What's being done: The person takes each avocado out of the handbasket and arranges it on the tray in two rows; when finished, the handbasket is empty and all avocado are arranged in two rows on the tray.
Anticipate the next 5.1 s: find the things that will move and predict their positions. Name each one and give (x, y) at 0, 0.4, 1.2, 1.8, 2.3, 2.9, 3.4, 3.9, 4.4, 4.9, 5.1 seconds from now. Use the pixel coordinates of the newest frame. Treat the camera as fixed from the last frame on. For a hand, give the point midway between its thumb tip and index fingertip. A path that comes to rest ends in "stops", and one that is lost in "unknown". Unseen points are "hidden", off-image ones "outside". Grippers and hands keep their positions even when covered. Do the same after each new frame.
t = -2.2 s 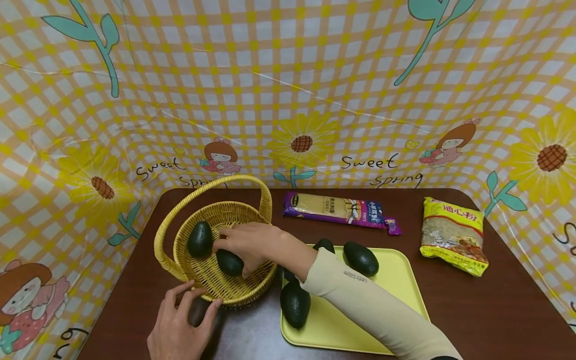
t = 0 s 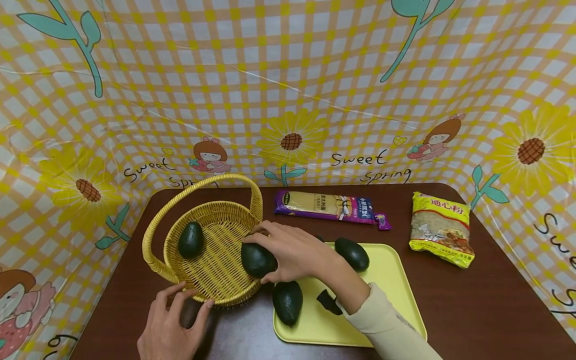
dark green avocado: (257, 260) (259, 264) (269, 275) (278, 281) (290, 283) (313, 292) (319, 299) (319, 304) stops
right hand: (267, 260) (270, 265) (279, 276) (288, 281) (301, 282) (323, 291) (329, 297) (329, 303) (328, 306) stops

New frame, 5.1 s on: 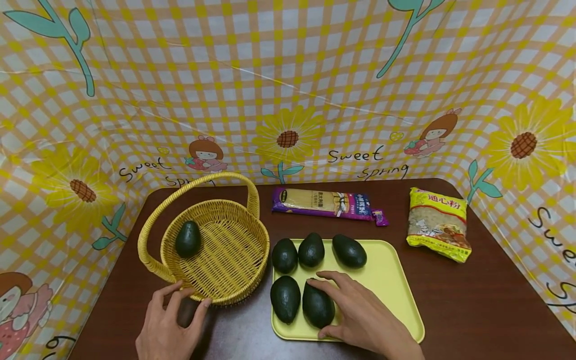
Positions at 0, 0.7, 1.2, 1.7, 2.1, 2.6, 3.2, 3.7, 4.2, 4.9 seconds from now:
right hand: (327, 305) (320, 283) (307, 274) (293, 266) (284, 262) (274, 257) (264, 249) (254, 243) (240, 243) (226, 237)

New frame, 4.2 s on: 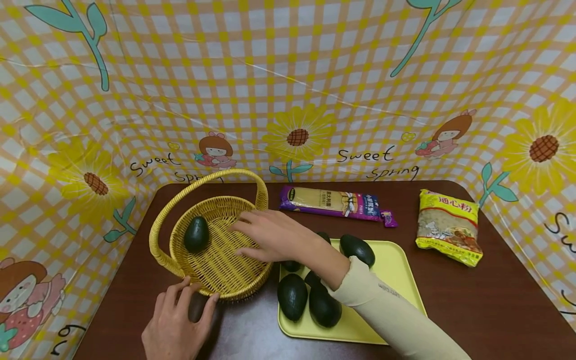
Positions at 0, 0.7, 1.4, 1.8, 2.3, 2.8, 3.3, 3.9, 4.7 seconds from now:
right hand: (248, 240) (234, 234) (221, 234) (217, 234) (214, 234) (210, 232) (211, 236) (208, 239) (208, 243)

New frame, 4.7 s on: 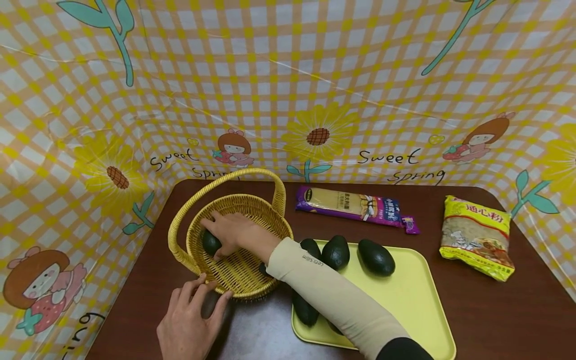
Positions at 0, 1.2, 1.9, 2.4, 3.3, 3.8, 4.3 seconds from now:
dark green avocado: (212, 241) (219, 241) (229, 241) (237, 241) (251, 249) (260, 257) (271, 257)
right hand: (224, 241) (230, 241) (241, 242) (248, 243) (260, 251) (268, 258) (278, 259)

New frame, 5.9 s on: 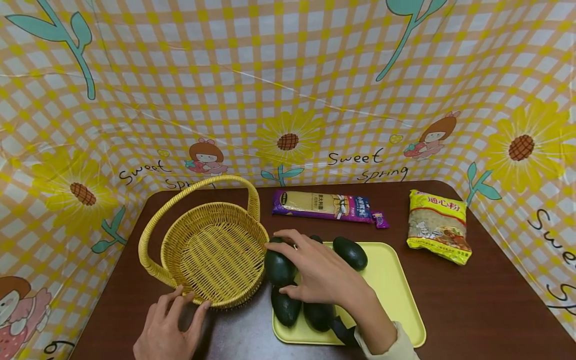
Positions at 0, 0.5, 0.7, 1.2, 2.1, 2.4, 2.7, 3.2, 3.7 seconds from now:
dark green avocado: (280, 265) (293, 262) (300, 262) (315, 266) (339, 278) (344, 282) (348, 287) (351, 299) (354, 302)
right hand: (287, 266) (302, 264) (308, 264) (323, 268) (345, 278) (350, 281) (354, 286) (358, 298) (361, 303)

